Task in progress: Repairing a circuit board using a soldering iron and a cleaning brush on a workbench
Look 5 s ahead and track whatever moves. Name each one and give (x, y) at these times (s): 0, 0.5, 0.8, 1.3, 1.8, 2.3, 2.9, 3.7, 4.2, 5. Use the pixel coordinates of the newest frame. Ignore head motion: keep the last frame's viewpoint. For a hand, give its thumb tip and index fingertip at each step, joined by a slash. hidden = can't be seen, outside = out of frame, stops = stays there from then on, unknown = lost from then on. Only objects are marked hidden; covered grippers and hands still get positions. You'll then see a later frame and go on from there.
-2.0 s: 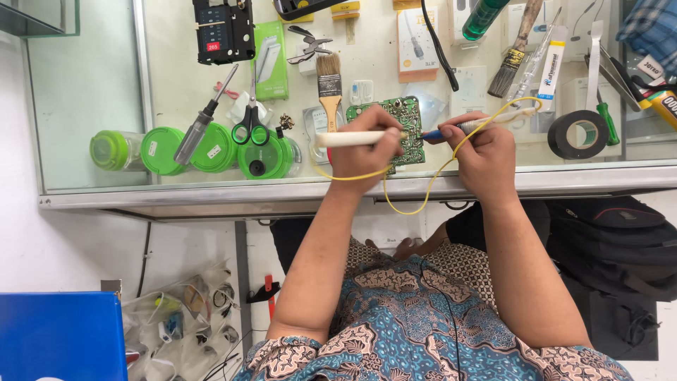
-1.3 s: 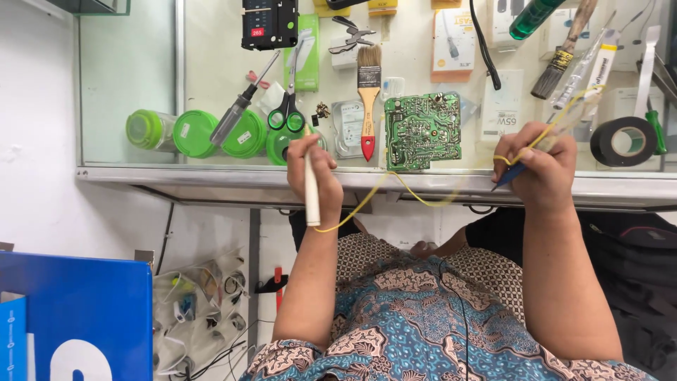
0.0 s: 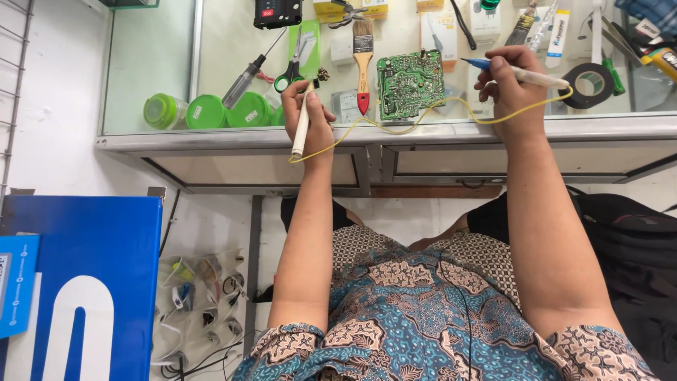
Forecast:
green circuit board: (410, 85) (410, 85) (409, 83) (411, 68) (410, 61) (411, 54) (413, 62) (418, 57) (418, 58) (416, 62)
white test probe with yellow wire: (303, 123) (348, 133) (367, 134) (373, 112) (380, 117) (362, 135) (395, 113) (390, 103) (396, 99) (400, 101)
blue-tipped test probe with yellow wire: (516, 73) (497, 80) (495, 80) (509, 78) (495, 80) (531, 85) (529, 73) (499, 100) (500, 96) (475, 116)
left hand: (310, 95)/(310, 86) (370, 103)/(366, 95) (390, 112)/(382, 100) (397, 93)/(384, 67) (405, 99)/(390, 72) (376, 105)/(370, 90) (416, 99)/(408, 77) (413, 81)/(413, 61) (416, 77)/(417, 59) (417, 79)/(419, 58)
right hand: (495, 58)/(492, 58) (476, 63)/(461, 63) (472, 62)/(458, 65) (483, 64)/(468, 62) (469, 65)/(456, 61) (509, 77)/(503, 68) (507, 72)/(494, 84) (466, 97)/(463, 84) (471, 92)/(467, 71) (458, 96)/(444, 83)

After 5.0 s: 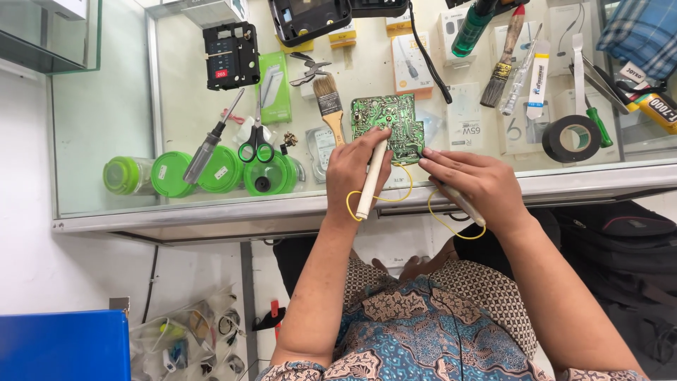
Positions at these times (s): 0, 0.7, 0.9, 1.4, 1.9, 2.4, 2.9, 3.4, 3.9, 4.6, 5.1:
white test probe with yellow wire: (373, 177) (351, 181) (358, 193) (356, 191) (446, 233) (409, 202) (433, 198) (469, 186) (632, 159) (507, 136) (492, 122)
blue-tipped test probe with yellow wire: (455, 196) (458, 195) (458, 195) (459, 181) (478, 201) (471, 223) (460, 185) (338, 241) (279, 242) (397, 268) (362, 248)
left hand: (390, 152)/(389, 132) (381, 156)/(384, 153) (385, 165)/(386, 159) (383, 164)/(382, 156) (419, 207)/(431, 187) (421, 224)/(400, 219) (393, 243)/(401, 234) (343, 235)/(358, 249) (329, 236)/(332, 210) (416, 283)/(431, 263) (381, 245)/(390, 225)
right hand: (435, 171)/(419, 162) (438, 170)/(419, 164) (438, 169)/(418, 162) (434, 170)/(426, 152) (435, 193)/(439, 177) (442, 231)/(443, 240) (422, 203)/(428, 183) (468, 222)/(450, 191) (613, 137)/(605, 118) (521, 137)/(514, 136) (510, 113)/(485, 114)

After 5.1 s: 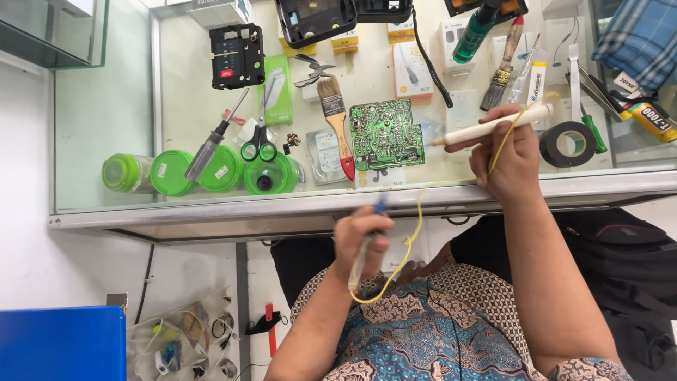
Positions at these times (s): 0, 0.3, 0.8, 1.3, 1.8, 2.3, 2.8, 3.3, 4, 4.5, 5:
white test probe with yellow wire: (494, 126) (493, 153) (493, 143) (474, 173) (453, 189) stops
blue-tipped test probe with yellow wire: (365, 248) (372, 202) (363, 183) (380, 173) (384, 171) (346, 167) (347, 174) (350, 159) stops
left hand: (384, 245)/(392, 226) (398, 194)/(394, 182) (375, 169)/(378, 159) (398, 162)/(396, 149) (399, 159)/(398, 147) (360, 157)/(336, 128) (368, 149)/(366, 138) (367, 140)/(374, 150) stops
right hand: (511, 117)/(487, 118) (476, 150)/(486, 143) (489, 140)/(458, 144) (447, 170)/(439, 146) (436, 179)/(423, 164) (436, 176)/(423, 162) (433, 186)/(420, 163) stops

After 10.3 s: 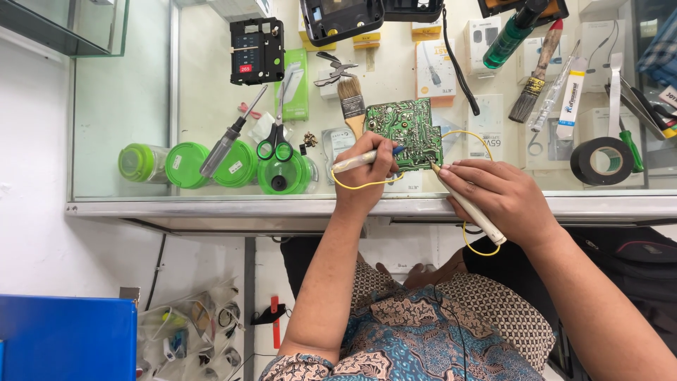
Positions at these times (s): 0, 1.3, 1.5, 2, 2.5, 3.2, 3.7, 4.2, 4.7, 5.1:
left hand: (388, 141)/(396, 151) (393, 143)/(399, 151) (400, 145)/(404, 152) (401, 146)/(404, 154) (404, 146)/(405, 155) (411, 149)/(410, 152) (410, 148)/(410, 150) stops

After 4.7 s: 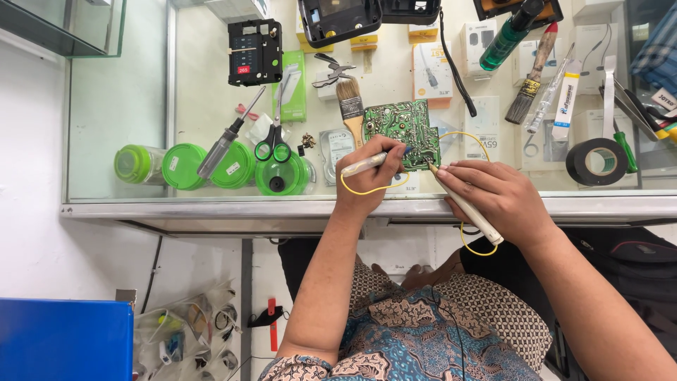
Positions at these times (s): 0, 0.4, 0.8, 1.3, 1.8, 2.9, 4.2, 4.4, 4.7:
blue-tipped test probe with yellow wire: (376, 161) (374, 161) (363, 162) stops
left hand: (404, 147)/(405, 152) (403, 147)/(404, 152) (385, 144)/(392, 152) (383, 145)/(389, 153) (380, 146)/(388, 153) (379, 143)/(386, 147) (383, 145)/(389, 153) stops
right hand: (446, 190)/(436, 177) (447, 191)/(436, 177) (448, 191)/(436, 177) (448, 190)/(436, 177) (448, 190)/(436, 177) (434, 189)/(422, 170) stops

